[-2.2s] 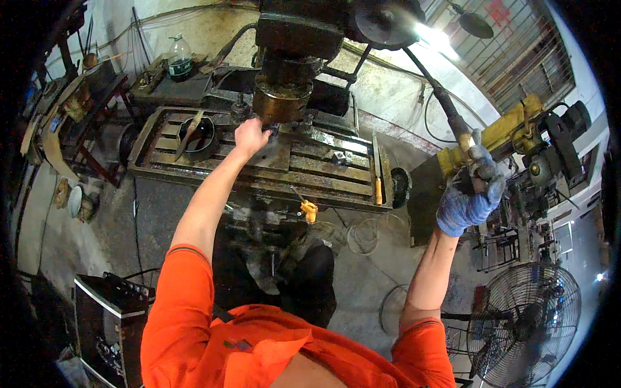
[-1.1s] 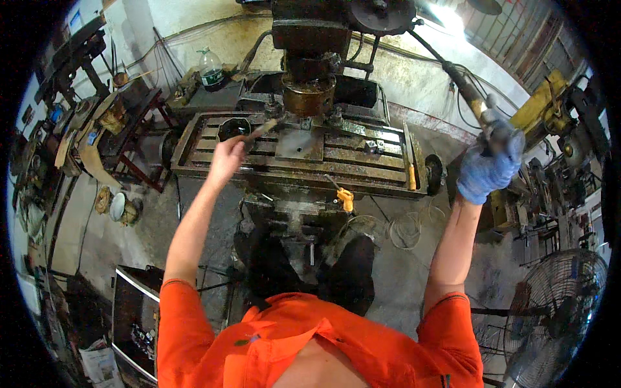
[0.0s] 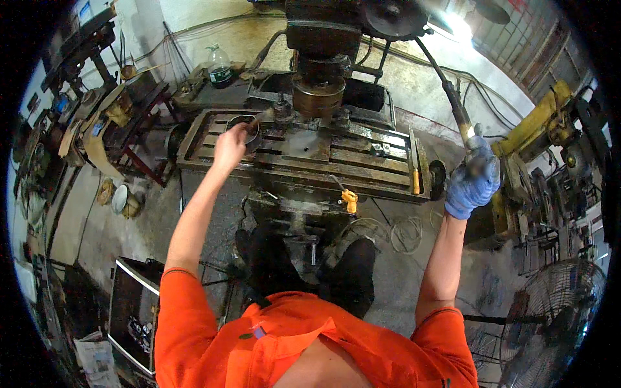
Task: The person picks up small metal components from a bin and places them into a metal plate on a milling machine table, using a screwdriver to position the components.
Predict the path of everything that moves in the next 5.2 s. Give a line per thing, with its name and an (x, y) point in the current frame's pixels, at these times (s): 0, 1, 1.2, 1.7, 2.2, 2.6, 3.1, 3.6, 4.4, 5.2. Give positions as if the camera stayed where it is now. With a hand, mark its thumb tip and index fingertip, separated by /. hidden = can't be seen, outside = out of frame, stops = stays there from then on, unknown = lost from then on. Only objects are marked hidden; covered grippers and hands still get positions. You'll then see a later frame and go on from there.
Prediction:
long machine feed lever with pipe handle: (460, 113) (475, 117) (482, 103) (487, 94) (504, 52) stops
wooden-handled oil brush: (252, 124) (234, 129) stops
orange air gun with thin metal nozzle: (348, 199) (348, 199) (348, 199) (348, 199) (348, 199) (343, 193) (329, 160) (313, 214) (346, 195) (349, 199)
small shiny metal block: hidden hidden hidden hidden hidden (98, 261) (133, 218) (243, 191) (300, 139) (309, 121)
left hand: (245, 132)/(246, 126) (116, 288)/(109, 276) (141, 326)/(134, 321) (150, 322)/(148, 322) (135, 315)/(132, 316) (99, 251)/(100, 251) (127, 218)/(129, 215) (237, 186)/(240, 184) (300, 144)/(301, 138) (306, 128)/(295, 122)
right hand: (477, 156)/(476, 147) (496, 134)/(502, 131) (501, 122)/(510, 127) (527, 120)/(522, 108) (458, 174)/(461, 168) (339, 203)/(343, 207) (332, 178)/(344, 178) (322, 233)/(341, 227) (345, 202)/(353, 198) (552, 60)/(542, 44)

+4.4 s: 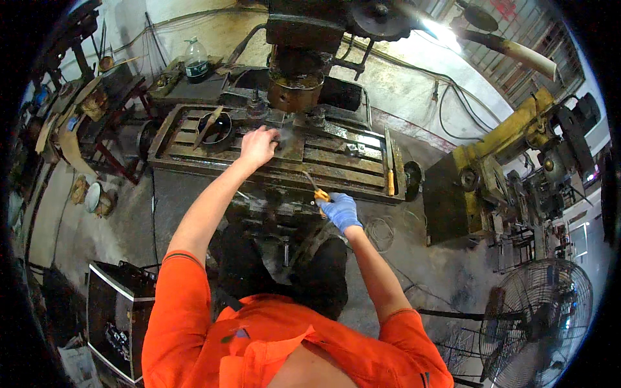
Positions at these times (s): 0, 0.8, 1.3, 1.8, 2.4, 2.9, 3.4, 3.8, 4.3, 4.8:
long machine feed lever with pipe handle: (502, 46) (502, 46) (469, 102) (461, 108) (461, 100) (463, 104) (455, 108) (448, 114) (439, 119) (441, 111)
wooden-handled oil brush: (208, 126) (208, 126) (208, 126) (210, 124) (200, 128) (230, 125) (269, 122) (278, 128) (288, 134) (280, 128)
small shiny metal block: (276, 138) (285, 119) (285, 122) hidden hidden hidden hidden hidden hidden hidden
left hand: (274, 142)/(276, 136) (282, 126)/(270, 120) (286, 127)/(275, 121) (217, 128)/(211, 112) (187, 137)/(190, 137) (218, 129)/(217, 130) (269, 122)/(268, 122) (271, 131)/(271, 131) (278, 136)/(279, 138) (268, 135)/(268, 132)
right hand: (319, 203)/(328, 199) (545, 73)/(536, 56) (515, 151)/(490, 139) (505, 157)/(485, 143) (504, 149)/(488, 134) (507, 155)/(490, 138) (497, 160)/(478, 151) (483, 165)/(466, 160) (468, 171)/(450, 166) (477, 164)/(461, 151)

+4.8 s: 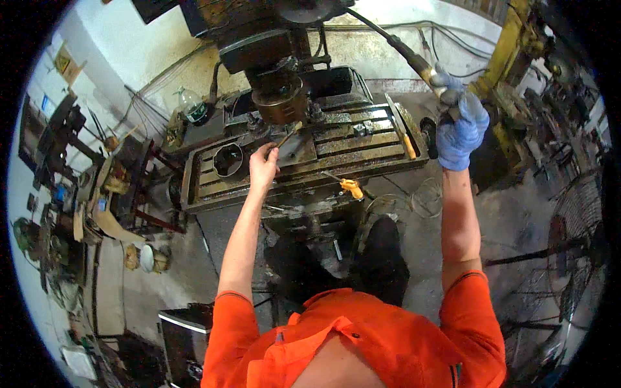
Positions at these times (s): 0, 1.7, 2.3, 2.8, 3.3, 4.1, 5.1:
wooden-handled oil brush: (285, 139) (246, 145) (224, 156) (223, 161) stops
orange air gun with thin metal nozzle: (350, 187) (350, 187) (351, 184) (325, 167) (313, 152) (281, 275) (301, 253)
left hand: (276, 150)/(276, 147) (239, 156)/(238, 153) (220, 170)/(213, 167) (192, 220)/(189, 215) (204, 228)/(204, 225) (234, 257)/(236, 250) (216, 362)/(213, 363)

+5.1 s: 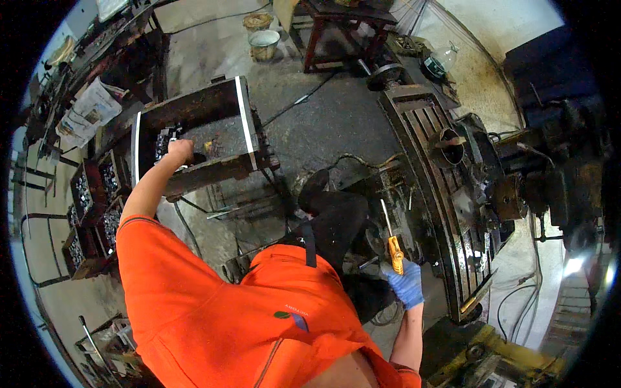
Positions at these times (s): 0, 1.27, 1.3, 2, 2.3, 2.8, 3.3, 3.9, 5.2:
long machine feed lever with pipe handle: hidden hidden hidden hidden hidden (566, 316) (560, 317) (552, 316) (537, 310)
orange air gun with thin metal nozzle: (395, 252) (457, 259) (463, 264) (438, 268) stops
small shiny metal block: hidden (442, 201) (449, 204) (473, 201) (475, 197) (473, 194) (472, 196) (471, 197) hidden
left hand: (189, 155)/(187, 151) (444, 196)/(440, 193) (450, 198)/(446, 194) (468, 203)/(473, 199) (471, 200)/(472, 189) (470, 198)/(469, 186) (470, 198)/(467, 188) (469, 199)/(466, 188) (196, 142)/(193, 135)
right hand: (383, 266)/(387, 263) (444, 268)/(439, 274) (449, 268)/(445, 272) (429, 280)/(432, 279) (482, 310)/(485, 309) unknown

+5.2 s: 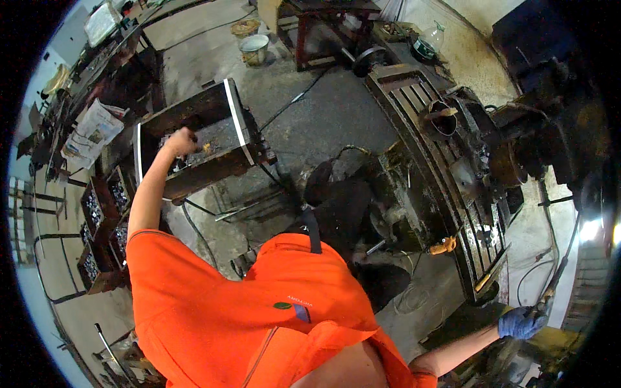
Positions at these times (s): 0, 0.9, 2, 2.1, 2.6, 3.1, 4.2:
orange air gun with thin metal nozzle: (445, 245) (445, 245) (445, 245) (445, 245) (453, 241) (383, 185) (474, 200)
small shiny metal block: hidden (205, 146) (249, 78) (267, 81) (307, 88) (345, 114) (362, 127)
left hand: (195, 145)/(191, 139) (197, 153)/(196, 151) (246, 69)/(247, 72) (262, 70)/(263, 74) (309, 88)/(316, 77) (345, 102)/(343, 110) (365, 120)/(362, 122)
right hand: (539, 304)/(542, 310) (546, 318)/(550, 318) (501, 299)/(501, 297) (462, 275)/(460, 274) (441, 241)/(449, 246) (375, 208)/(382, 211) (465, 209)/(463, 216)

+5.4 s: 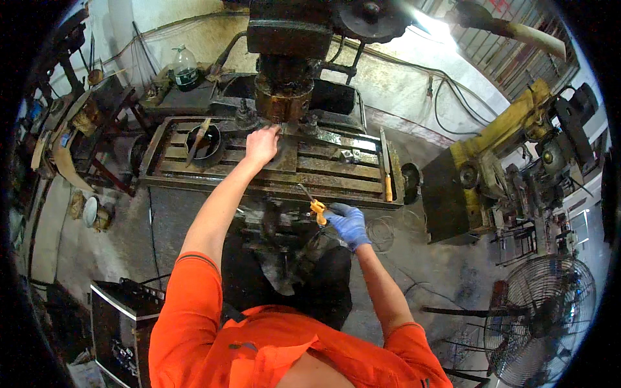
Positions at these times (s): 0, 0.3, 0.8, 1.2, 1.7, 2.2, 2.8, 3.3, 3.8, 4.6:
long machine feed lever with pipe handle: (505, 28) (505, 28) (457, 106) (457, 110) (460, 110) (460, 108) (454, 119) (444, 120) (436, 128) (469, 113)
wooden-handled oil brush: (198, 140) (198, 140) (198, 140) (198, 140) (198, 140) (196, 138) (261, 133) (231, 138) (199, 138) (207, 136)
left hand: (277, 137)/(274, 130) (275, 135)/(266, 126) (279, 135)/(269, 131) (279, 135)/(268, 133) (247, 136)/(242, 124) (190, 151)/(189, 141) (257, 138)/(257, 132) (220, 147)/(223, 139) (194, 161)/(192, 142) (128, 339)/(120, 336)
right hand: (325, 213)/(331, 206) (446, 125)/(448, 111) (519, 163)/(502, 151) (503, 156)/(489, 146) (497, 162)/(484, 153) (498, 157)/(490, 145) (493, 167)/(476, 151) (477, 169)/(465, 155) (464, 171)/(455, 151) (486, 145)/(493, 138)

